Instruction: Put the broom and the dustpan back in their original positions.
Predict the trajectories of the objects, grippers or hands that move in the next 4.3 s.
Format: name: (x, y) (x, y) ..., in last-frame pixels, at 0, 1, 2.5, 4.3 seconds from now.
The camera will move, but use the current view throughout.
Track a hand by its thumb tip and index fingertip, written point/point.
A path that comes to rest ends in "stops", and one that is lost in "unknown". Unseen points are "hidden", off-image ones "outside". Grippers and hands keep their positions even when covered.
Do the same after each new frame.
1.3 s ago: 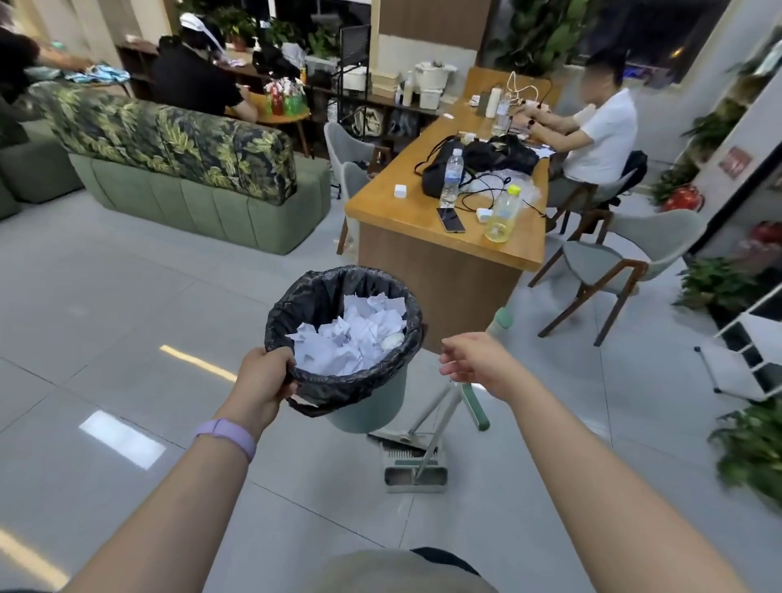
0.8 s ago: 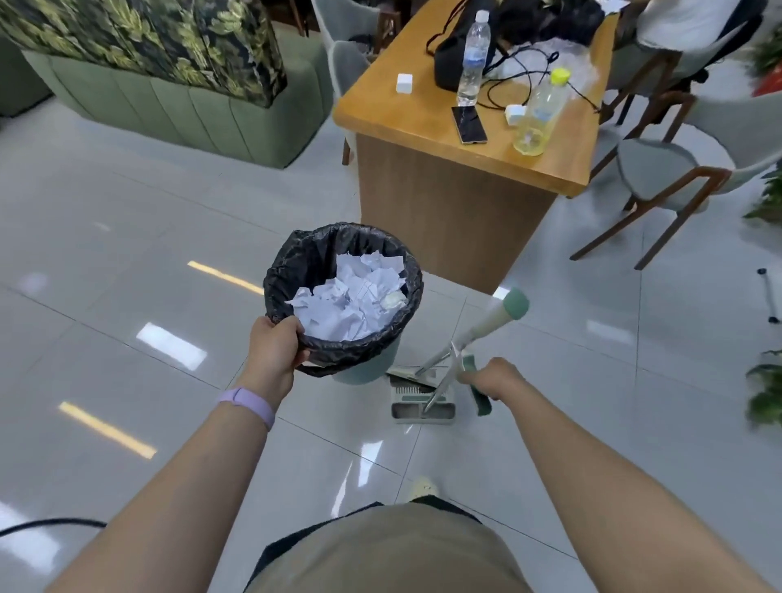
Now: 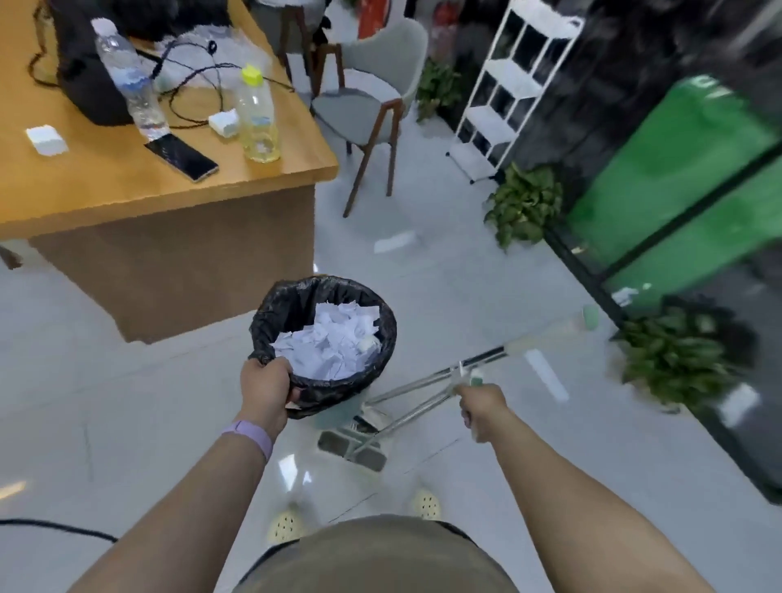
trash bin with black liner and crumpled paper: (325, 342) (652, 404) outside outside
green and white broom and dustpan set: (373, 434) outside outside hidden
left hand: (287, 379)/(286, 369) (724, 423)/(712, 409) outside unknown
right hand: (454, 398)/(464, 400) outside outside unknown

